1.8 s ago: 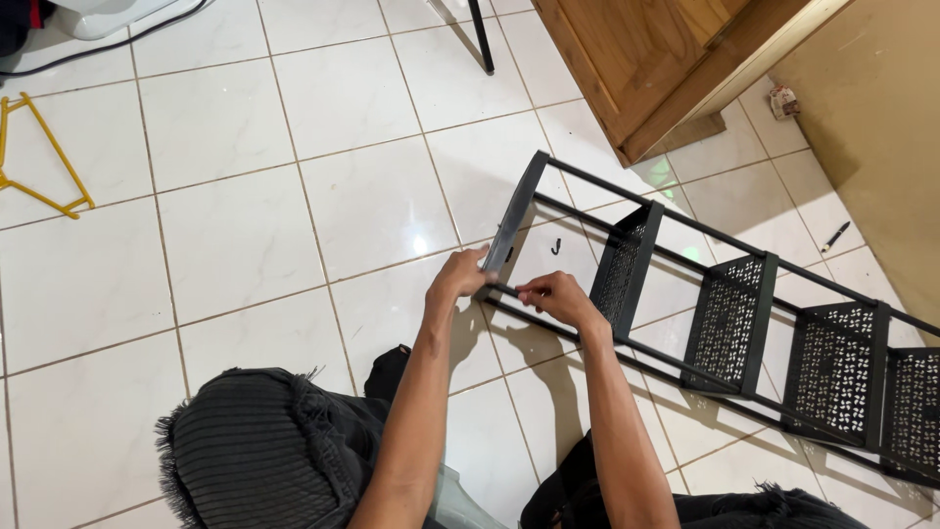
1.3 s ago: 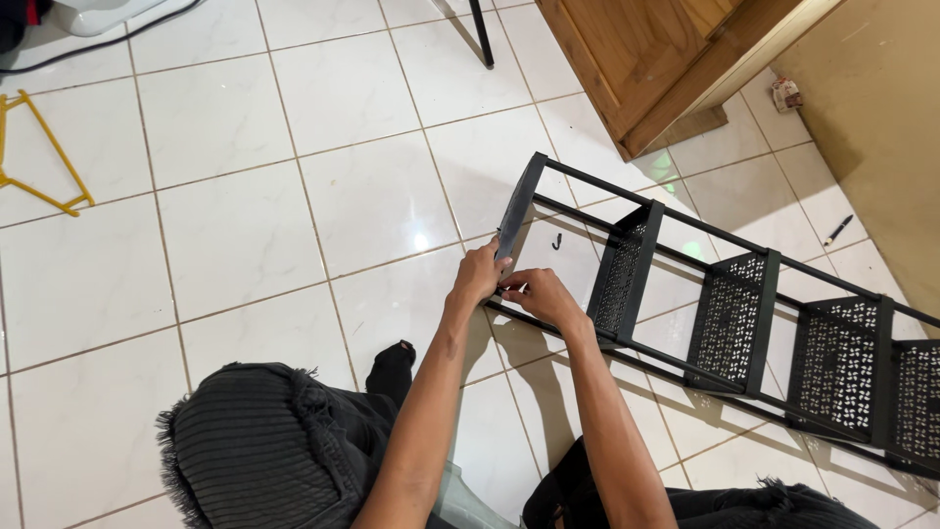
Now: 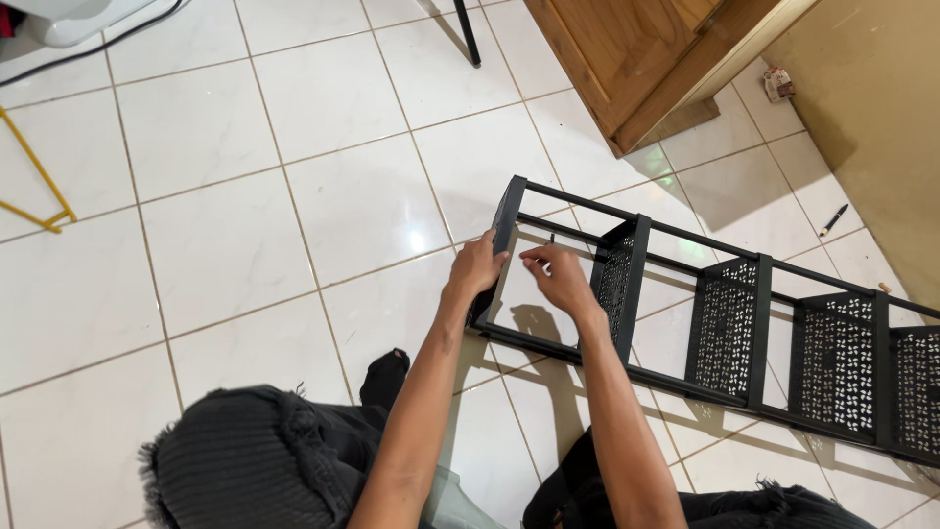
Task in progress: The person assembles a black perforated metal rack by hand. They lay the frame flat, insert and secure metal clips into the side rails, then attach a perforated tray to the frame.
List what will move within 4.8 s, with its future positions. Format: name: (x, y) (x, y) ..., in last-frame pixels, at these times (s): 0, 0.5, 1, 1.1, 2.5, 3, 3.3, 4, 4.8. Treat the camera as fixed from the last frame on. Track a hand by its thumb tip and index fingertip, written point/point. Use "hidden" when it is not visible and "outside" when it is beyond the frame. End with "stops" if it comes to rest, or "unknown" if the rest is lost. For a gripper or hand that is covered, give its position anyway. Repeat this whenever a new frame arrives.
left hand: (506, 254)/(490, 230) (507, 242)/(491, 212) (504, 248)/(486, 231) (502, 236)/(492, 220) (505, 214)/(496, 194) stops
right hand: (525, 261)/(522, 254) (524, 229)/(521, 217) (516, 221)/(514, 214) (512, 219)/(512, 212) (515, 207)/(515, 203) (516, 207)/(516, 203) (513, 207)/(515, 206) (515, 202)/(517, 198) (513, 195)/(521, 199)

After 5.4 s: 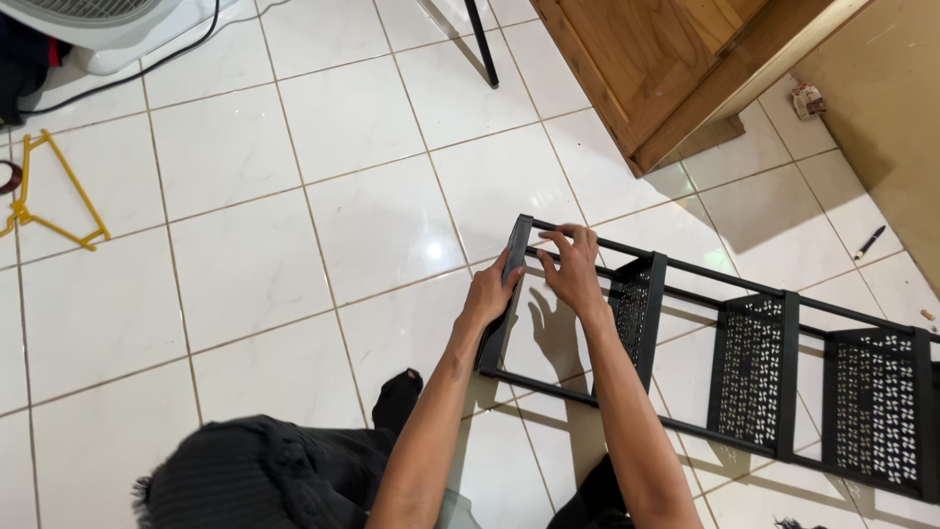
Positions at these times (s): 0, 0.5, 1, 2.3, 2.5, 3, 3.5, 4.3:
black perforated tiered rack: (746, 364) (749, 374) (753, 375) (798, 383) (790, 380) (783, 356) (786, 353) (787, 366)
left hand: (523, 267)/(509, 245) (524, 321)/(493, 285) (521, 316)/(500, 288) (537, 317)/(518, 273) (531, 309)/(510, 268) (526, 285)/(505, 244) (513, 281)/(497, 252) (512, 286)/(501, 247)
right hand: (542, 255)/(544, 236) (516, 382)/(518, 363) (520, 364)/(522, 353) (540, 314)/(556, 312) (540, 332)/(553, 325) (553, 344)/(557, 334) (551, 334)/(556, 325) (541, 316)/(549, 307)

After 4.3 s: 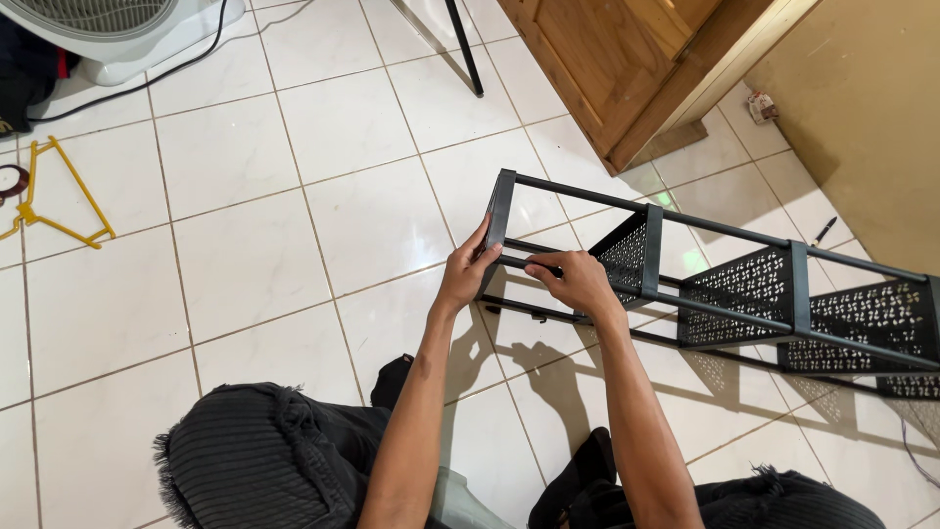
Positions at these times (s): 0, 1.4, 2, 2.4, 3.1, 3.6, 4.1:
right hand: (527, 268)/(534, 263) (504, 257)/(508, 249) stops

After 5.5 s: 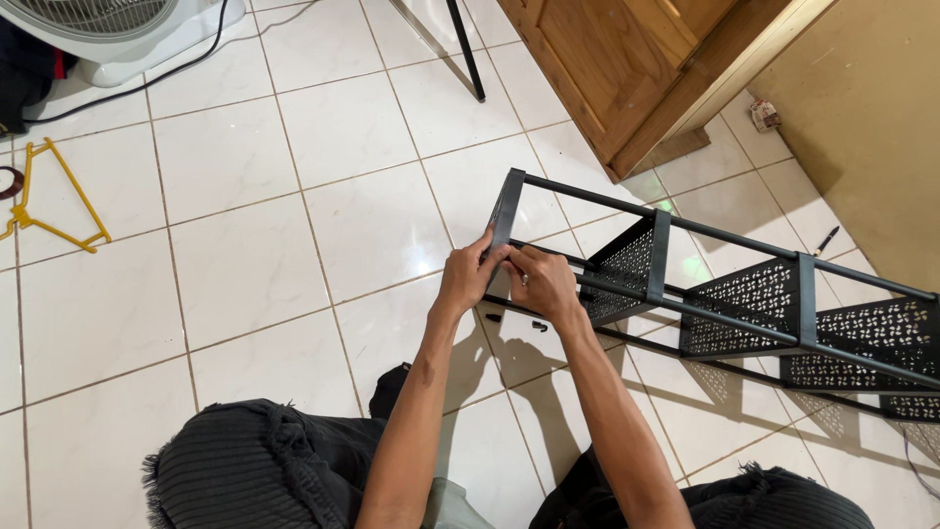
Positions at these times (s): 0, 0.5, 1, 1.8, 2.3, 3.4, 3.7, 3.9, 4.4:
black perforated tiered rack: (742, 307) (748, 304) (742, 300) (765, 292) (772, 287) (703, 252) (696, 251) (699, 255) (704, 273)
left hand: (509, 245)/(492, 224) (509, 252)/(493, 226) (502, 267)/(491, 227) (523, 255)/(510, 220) (540, 235)/(520, 203) (488, 217)/(479, 213) (487, 227)/(465, 199) (490, 253)/(464, 215) (489, 295)/(464, 261)
right hand: (506, 263)/(507, 255) (500, 272)/(509, 258) (520, 264)/(529, 249) (573, 239)/(588, 225) (552, 311)/(565, 286) (544, 327)/(548, 323) (540, 315)/(544, 310) (541, 314)/(544, 305) (542, 310)/(546, 299)

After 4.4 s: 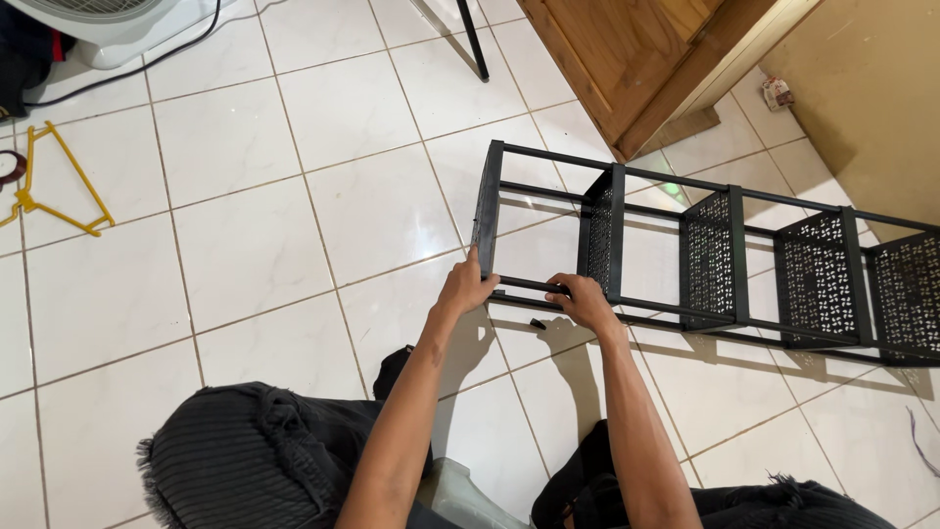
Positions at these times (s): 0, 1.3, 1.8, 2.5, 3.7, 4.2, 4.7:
left hand: (493, 281)/(468, 247) (491, 281)/(471, 239) (490, 276)/(469, 237) (492, 281)/(475, 236) (494, 285)/(496, 272) (486, 284)/(494, 268) (480, 271)/(491, 251)
right hand: (547, 296)/(551, 285) (538, 286)/(543, 281) (521, 279)/(519, 273) (523, 278)/(521, 273) (517, 283)/(518, 283) (514, 285)/(531, 289) (552, 289)/(561, 277)

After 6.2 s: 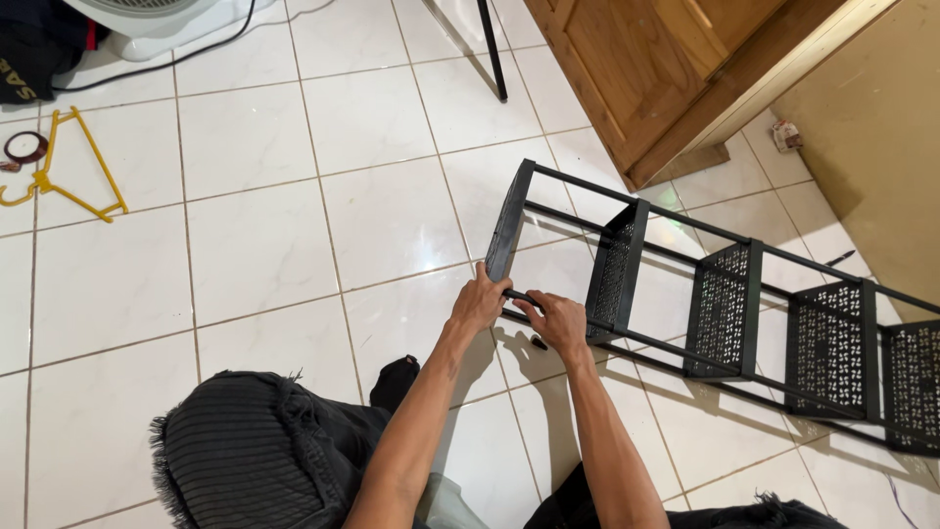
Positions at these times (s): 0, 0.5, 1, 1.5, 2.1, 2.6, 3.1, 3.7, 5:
right hand: (515, 301)/(528, 295) (519, 302)/(538, 309) (514, 300)/(516, 291) (516, 299)/(512, 290) (521, 295)/(519, 287) (521, 294)/(523, 284) (540, 298)/(526, 284) (533, 290)/(532, 281) (513, 284)/(511, 285)

